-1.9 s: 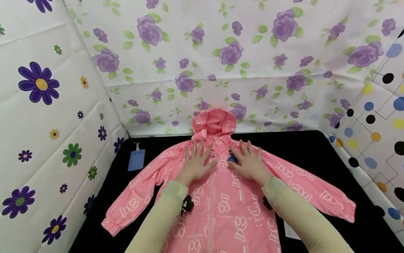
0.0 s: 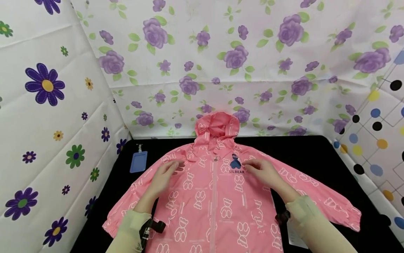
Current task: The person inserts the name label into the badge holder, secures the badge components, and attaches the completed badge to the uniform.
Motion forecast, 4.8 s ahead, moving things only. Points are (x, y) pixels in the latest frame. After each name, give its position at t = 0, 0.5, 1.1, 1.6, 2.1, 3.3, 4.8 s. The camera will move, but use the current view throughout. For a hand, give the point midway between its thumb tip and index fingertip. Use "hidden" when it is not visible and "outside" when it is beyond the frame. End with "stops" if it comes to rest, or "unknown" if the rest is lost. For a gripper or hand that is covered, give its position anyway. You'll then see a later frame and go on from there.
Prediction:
left hand: (179, 161) (159, 155) (138, 153) (130, 158) (131, 160) (138, 160) (140, 153)
right hand: (240, 163) (241, 164) (249, 163) (250, 161) stops

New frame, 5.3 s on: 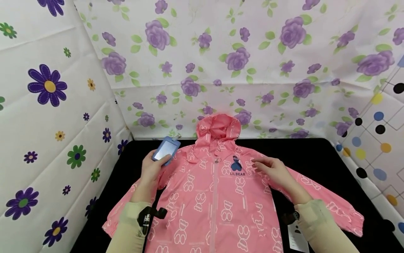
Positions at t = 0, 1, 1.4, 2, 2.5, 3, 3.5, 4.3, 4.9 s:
blue badge holder: (165, 151) (215, 165) (217, 166) (218, 168) (217, 169) (217, 171) (217, 173) (230, 176) (224, 179)
metal badge clip with clear strap: (177, 137) (236, 162) (238, 166) (239, 169) stops
left hand: (165, 151) (209, 163) (209, 163) (209, 165) (204, 163) (203, 165) (203, 167) (206, 168) (215, 160)
right hand: (250, 161) (241, 157) (239, 159) (236, 168) (238, 171) stops

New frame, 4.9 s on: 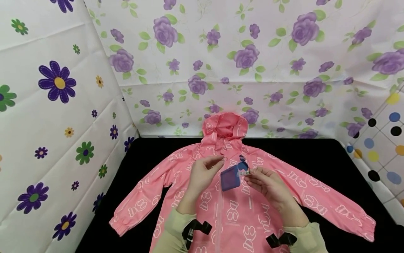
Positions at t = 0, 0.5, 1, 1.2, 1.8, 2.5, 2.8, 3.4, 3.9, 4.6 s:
left hand: (222, 159) (235, 168) (236, 169) (236, 169) (236, 170) (233, 172) (233, 173) (232, 173) stops

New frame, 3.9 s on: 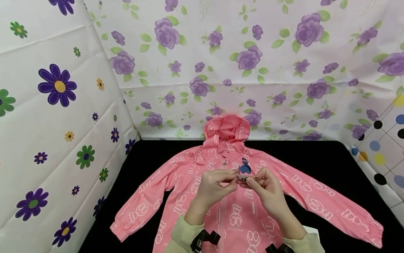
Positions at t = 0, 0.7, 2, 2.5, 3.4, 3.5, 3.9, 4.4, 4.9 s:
blue badge holder: hidden (239, 188) hidden hidden (234, 181) (237, 183) (235, 172) (238, 172) (241, 172)
metal badge clip with clear strap: (243, 179) (242, 179) (241, 180) (241, 181) (242, 181) (242, 180) (245, 176) (248, 174) (251, 172)
left hand: (233, 176) (232, 177) (233, 177) (232, 178) (230, 176) (228, 175) (229, 172) (227, 167) (229, 166)
right hand: (248, 179) (247, 180) (247, 181) (245, 183) (247, 181) (249, 181) (251, 177) (253, 174) (256, 172)

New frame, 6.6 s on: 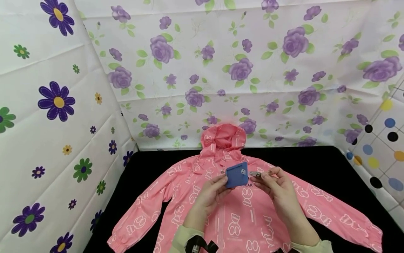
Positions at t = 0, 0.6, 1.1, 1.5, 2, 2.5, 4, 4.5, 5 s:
blue badge holder: (237, 176) (232, 177) (230, 176) (229, 175) (224, 172) stops
metal badge clip with clear strap: (255, 174) (255, 176) (256, 175) (257, 175) (259, 172) (258, 173) (248, 181) (250, 180) (248, 183)
left hand: (225, 175) (222, 174) (220, 174) (218, 173) (214, 171) stops
right hand: (260, 173) (259, 173) (260, 174) (262, 174) (265, 173) (262, 172) (250, 176) stops

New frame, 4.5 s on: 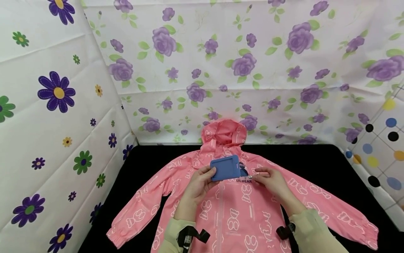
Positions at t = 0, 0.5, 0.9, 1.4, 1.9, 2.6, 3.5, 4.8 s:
blue badge holder: (225, 168) (226, 168) (226, 169) (226, 169) (225, 168) (226, 168) (226, 168) (233, 174)
left hand: (215, 167) (216, 167) (215, 167) (215, 167) (215, 167) (215, 167) (216, 169) (221, 176)

